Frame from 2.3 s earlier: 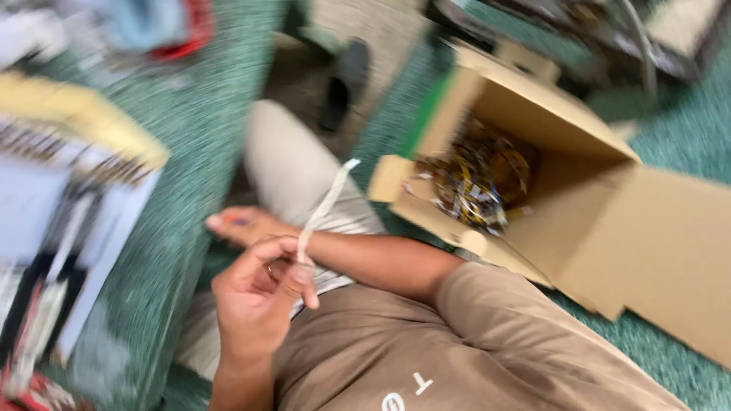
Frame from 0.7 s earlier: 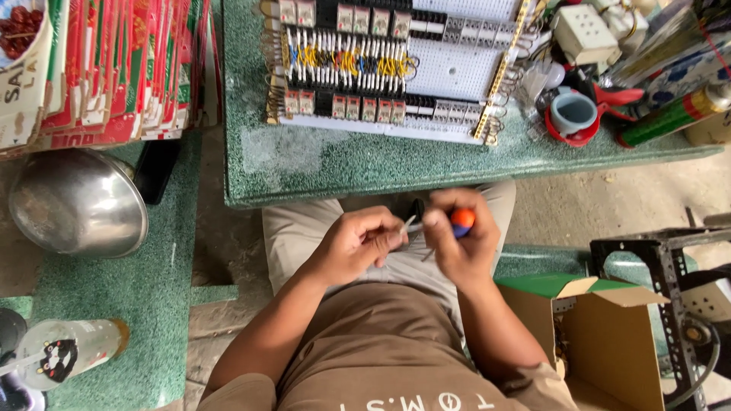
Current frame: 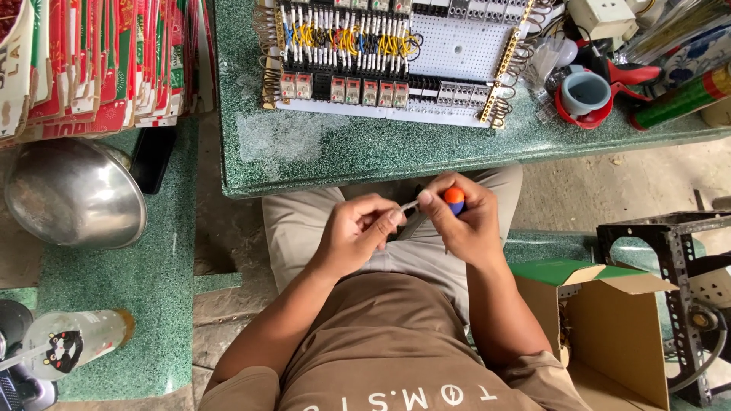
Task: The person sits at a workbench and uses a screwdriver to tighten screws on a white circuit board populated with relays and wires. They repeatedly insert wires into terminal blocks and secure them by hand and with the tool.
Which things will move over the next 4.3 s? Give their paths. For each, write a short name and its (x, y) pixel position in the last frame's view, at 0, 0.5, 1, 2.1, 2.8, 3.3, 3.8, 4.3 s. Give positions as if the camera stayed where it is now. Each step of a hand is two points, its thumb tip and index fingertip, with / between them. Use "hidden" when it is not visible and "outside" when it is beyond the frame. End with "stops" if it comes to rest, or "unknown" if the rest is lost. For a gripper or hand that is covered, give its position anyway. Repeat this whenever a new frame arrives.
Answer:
short white wire: (405, 210) (411, 224) (398, 240) (419, 237) (424, 230) (448, 74) (436, 56) (437, 55)
orange and blue screwdriver: (452, 204) (447, 206) (436, 198) (449, 199) (456, 201) (515, 168) (530, 162) (476, 20)
left hand: (399, 215)/(404, 217) (405, 211)/(412, 198) (399, 210)/(406, 214) (412, 212)/(405, 205) (418, 206)/(413, 202) (429, 44)/(423, 61) (421, 30)/(415, 45) (418, 29)/(413, 53)
right hand: (422, 195)/(424, 202) (420, 193)/(422, 206) (401, 189)/(406, 201) (416, 194)/(423, 204) (426, 191)/(430, 190) (498, 146)/(496, 132) (498, 167)/(513, 140) (471, 23)/(478, 19)

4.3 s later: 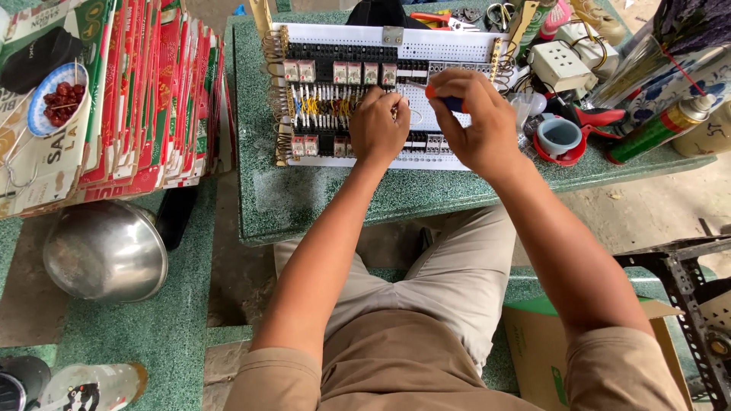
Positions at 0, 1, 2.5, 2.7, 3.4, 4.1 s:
orange and blue screwdriver: (439, 95) hidden (413, 76) (409, 78) (411, 76) hidden
right hand: (435, 97)/(440, 94) (417, 100)/(412, 104) (420, 85)/(412, 83) (408, 90)/(422, 90) (410, 86)/(412, 85) (410, 85)/(417, 86)

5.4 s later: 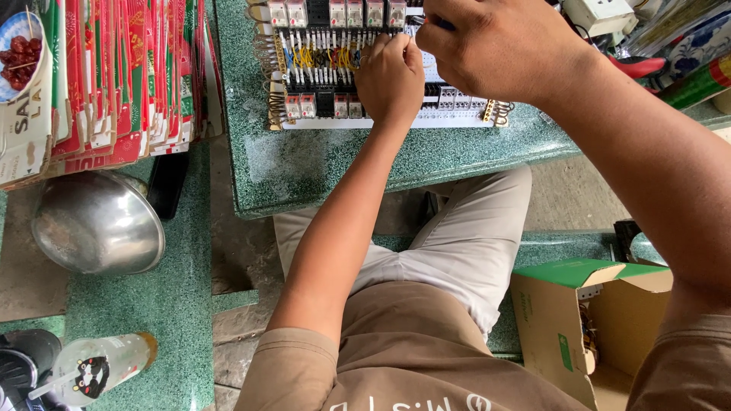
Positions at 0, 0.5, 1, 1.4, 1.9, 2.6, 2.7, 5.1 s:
left hand: (405, 45)/(410, 61) (406, 43)/(410, 61) (405, 45)/(410, 64) (404, 43)/(410, 63) (412, 28)/(414, 55) (407, 46)/(415, 62) (409, 38)/(413, 64) (404, 44)/(414, 54)
right hand: (445, 37)/(454, 44) (446, 38)/(451, 43) (444, 38)/(451, 45) (441, 42)/(443, 45) (430, 41)/(419, 36) (425, 46)/(428, 31) (439, 45)/(430, 27) unknown

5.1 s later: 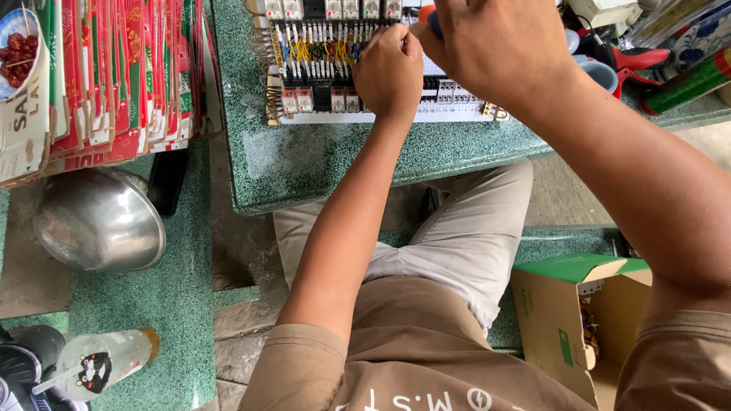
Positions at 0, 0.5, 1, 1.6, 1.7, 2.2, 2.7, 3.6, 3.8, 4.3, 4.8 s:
short white wire: hidden hidden (441, 35) (433, 29) (435, 28) (432, 35) (438, 40) (436, 45) (434, 47) stops
orange and blue screwdriver: hidden (425, 18) (450, 36) (474, 54) (475, 53) (463, 52) (461, 88) (444, 100) (443, 100) (444, 102) (443, 108)
left hand: (401, 38)/(412, 48) (403, 35)/(410, 52) (407, 49)/(413, 35) (415, 43)/(414, 38) (429, 45)/(417, 44) (421, 50)/(423, 35) (419, 56)/(427, 57) (430, 66)/(425, 59) (427, 65)/(423, 58) (416, 62)/(418, 58) (424, 63)/(409, 71)

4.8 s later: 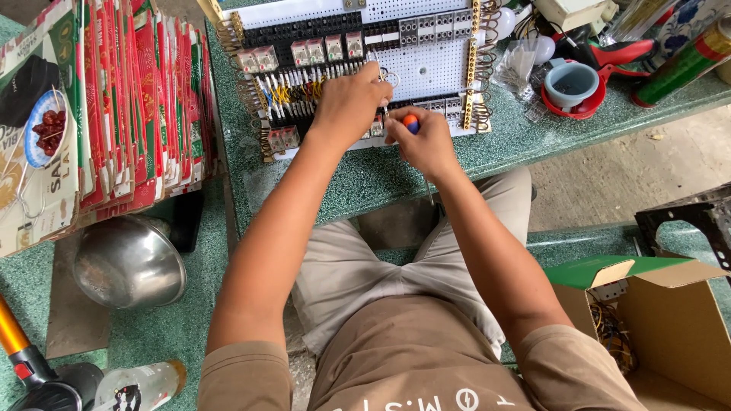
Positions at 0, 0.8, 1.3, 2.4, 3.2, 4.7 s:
orange and blue screwdriver: (413, 130) (443, 179) (407, 179) (381, 151) (392, 142) (538, 185)
right hand: (386, 121)/(385, 126) (419, 184)/(423, 163) (395, 174)/(391, 176) (380, 170)/(376, 164) (387, 154)/(366, 136) (556, 197)/(558, 193)

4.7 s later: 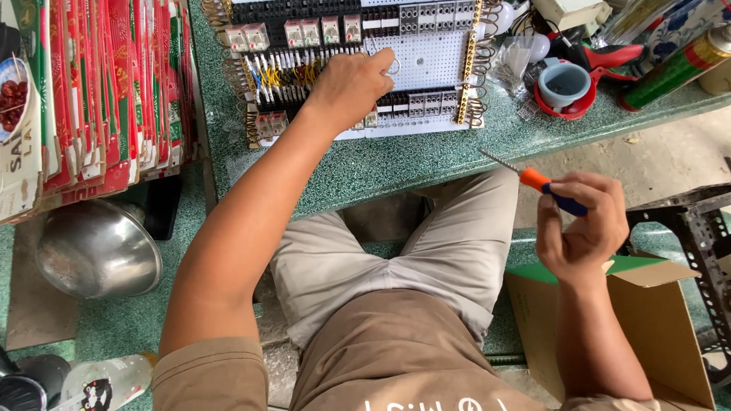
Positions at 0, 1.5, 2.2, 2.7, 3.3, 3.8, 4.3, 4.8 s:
orange and blue screwdriver: (537, 180) (536, 195) (452, 178) (401, 140) (389, 130) (381, 164) (397, 152) (399, 146)
left hand: (376, 74)/(376, 82) (370, 75)/(365, 96) (382, 76)/(377, 89) (386, 78)/(382, 89) (388, 77)/(384, 91) (391, 71)/(391, 86) stops
right hand: (554, 193)/(556, 189) (557, 205)/(559, 206) (456, 198)/(460, 197) (398, 160)/(398, 159) (382, 145)/(375, 146) (369, 168)/(364, 148) (400, 158)/(380, 135) (389, 163)/(404, 141)

